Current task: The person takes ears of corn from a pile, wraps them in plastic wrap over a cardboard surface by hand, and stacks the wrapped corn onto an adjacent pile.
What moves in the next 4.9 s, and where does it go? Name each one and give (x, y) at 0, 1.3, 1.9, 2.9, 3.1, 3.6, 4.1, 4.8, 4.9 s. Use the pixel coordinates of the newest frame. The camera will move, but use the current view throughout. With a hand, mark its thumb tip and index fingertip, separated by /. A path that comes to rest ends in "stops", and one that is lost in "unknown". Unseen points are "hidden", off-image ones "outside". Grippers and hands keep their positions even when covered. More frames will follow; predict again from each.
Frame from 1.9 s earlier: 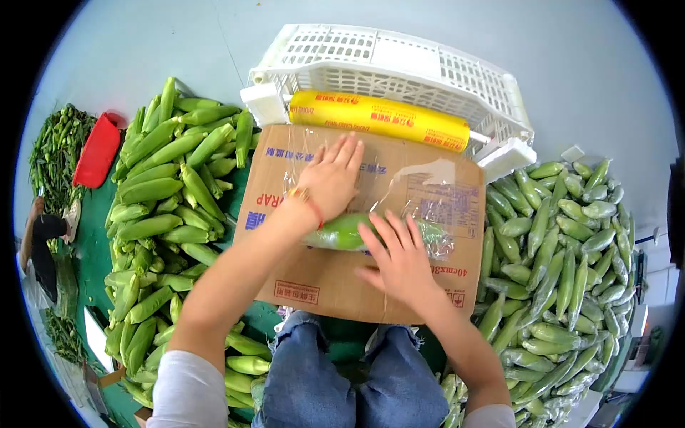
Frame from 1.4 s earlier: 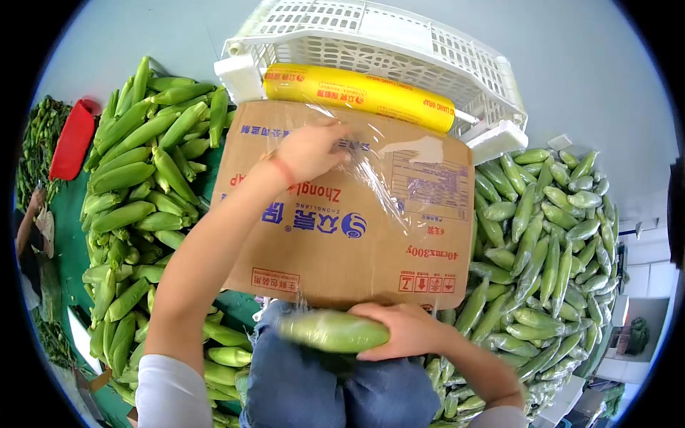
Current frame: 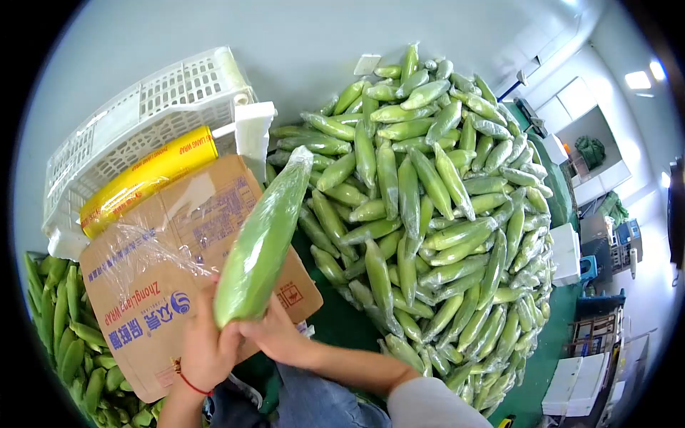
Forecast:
green ear of corn: hidden hidden hidden (181, 333) (175, 324) (192, 342) (158, 306) (169, 364) (158, 349)
left hand: (242, 332)/(217, 287) (150, 388)/(147, 384) (169, 420)/(154, 420) (212, 340)/(194, 312) (192, 374)/(177, 362) (188, 352)/(169, 333) (153, 275)/(135, 233) (100, 312)/(99, 290) (97, 312)/(103, 298)
right hand: (245, 310)/(254, 256) (286, 290)/(284, 289) (278, 331)/(285, 327) (229, 326)/(227, 310) (194, 321)/(191, 292) (184, 317)/(210, 306) (181, 322)/(160, 291) (172, 331)/(181, 398) (181, 350)/(181, 363)

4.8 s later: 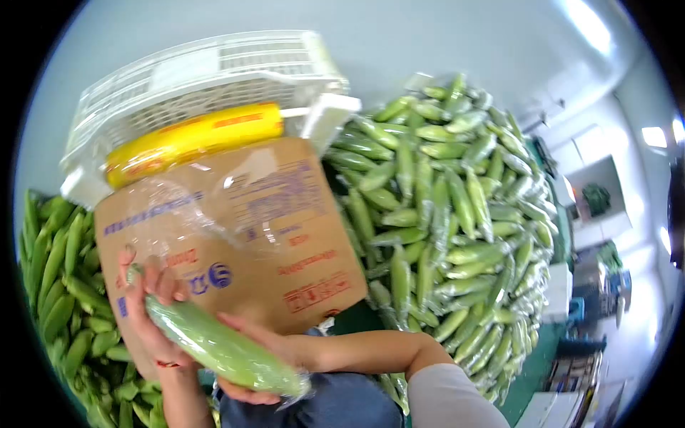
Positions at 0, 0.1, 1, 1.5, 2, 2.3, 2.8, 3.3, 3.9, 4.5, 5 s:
green ear of corn: (219, 345) (201, 326) (471, 226) hidden hidden hidden hidden hidden hidden hidden hidden
green ear of corn: hidden hidden hidden hidden outside (158, 426) (110, 355) (224, 301) (220, 296) (180, 270) (253, 326)
left hand: (133, 276)/(133, 248) (124, 274)/(133, 259) (267, 331)/(258, 286) (157, 279)/(144, 252) (183, 394)/(179, 391) outside (137, 396)/(108, 382) (228, 334)/(218, 299) (208, 295)/(196, 286) (190, 237)/(177, 189) (209, 293)/(196, 258)
right hand: (226, 307)/(227, 384) (237, 330)/(224, 343) (464, 224)/(453, 226) (314, 250)/(309, 218) (337, 292)/(338, 293) (332, 301)/(333, 301) (328, 304)/(328, 302) (266, 297)/(268, 273) (230, 273)/(256, 268) (221, 284)/(209, 251) (290, 334)/(273, 327)

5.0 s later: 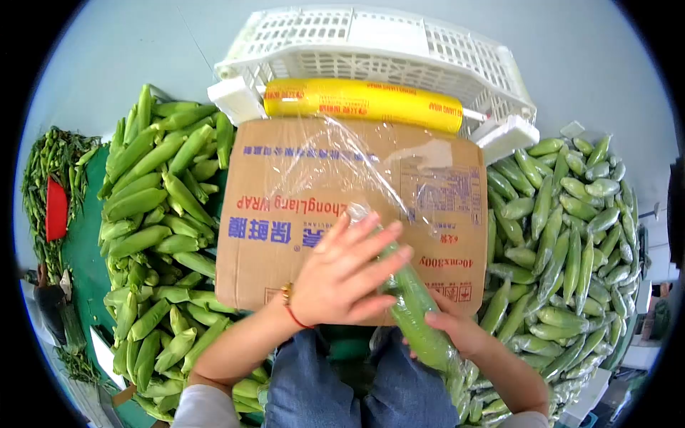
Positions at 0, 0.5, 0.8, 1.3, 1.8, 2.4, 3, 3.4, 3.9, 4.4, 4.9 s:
green ear of corn: (409, 303) (365, 288) (380, 328) (571, 299) hidden hidden hidden hidden hidden hidden hidden
green ear of corn: (156, 364) (156, 364) (156, 364) (156, 364) (156, 364) (156, 364) (156, 304) (384, 291) (348, 273) (406, 295) (375, 337)
left hand: (365, 254)/(378, 216) (295, 229)/(294, 206) (296, 276)/(316, 278) (411, 325)/(436, 279) (294, 232)/(291, 195) (262, 345)/(265, 339) (175, 318)/(160, 299) (362, 305)/(383, 273) (283, 279)/(279, 264) (332, 284)/(324, 240) (338, 197)/(340, 146)
right hand: (419, 322)/(396, 309) (403, 331)/(410, 285) (494, 363)/(498, 359) (535, 302)/(528, 294) (536, 251)/(545, 225) (439, 312)/(438, 314) (432, 316)/(432, 314) (453, 320)/(448, 315) (373, 263)/(385, 249) (364, 279)/(379, 259) (361, 341)/(363, 302)

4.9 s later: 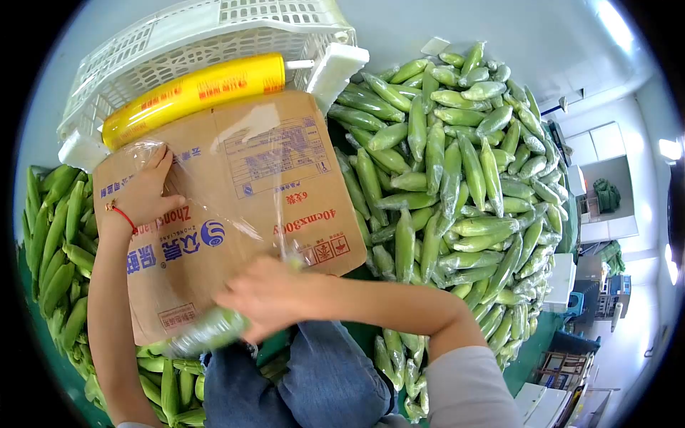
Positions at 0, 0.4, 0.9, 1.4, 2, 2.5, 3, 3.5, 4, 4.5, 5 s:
green ear of corn: (219, 325) (298, 271) (346, 272) (459, 215) hidden hidden hidden hidden hidden hidden hidden
green ear of corn: hidden hidden hidden hidden hidden (156, 392) (166, 316) (197, 264) (202, 258) (170, 218) (239, 300)
left hand: (177, 200)/(167, 150) (148, 244)/(135, 168) (187, 278)/(219, 275) (327, 297)/(347, 253) (134, 212)/(132, 205) (174, 386)/(156, 372) (169, 345)/(141, 319) (210, 323)/(194, 305) (186, 233)/(182, 232) (177, 184)/(164, 142) (187, 209)/(172, 158)
right hand: (250, 330)/(234, 291) (234, 265)/(221, 331) (331, 243)/(312, 202) (464, 210)/(460, 201) (272, 203)/(263, 190) (331, 280)/(332, 279) (322, 281)/(323, 278) (226, 262)/(230, 231) (220, 245)/(235, 230) (202, 236)/(180, 198) (277, 327)/(263, 287)

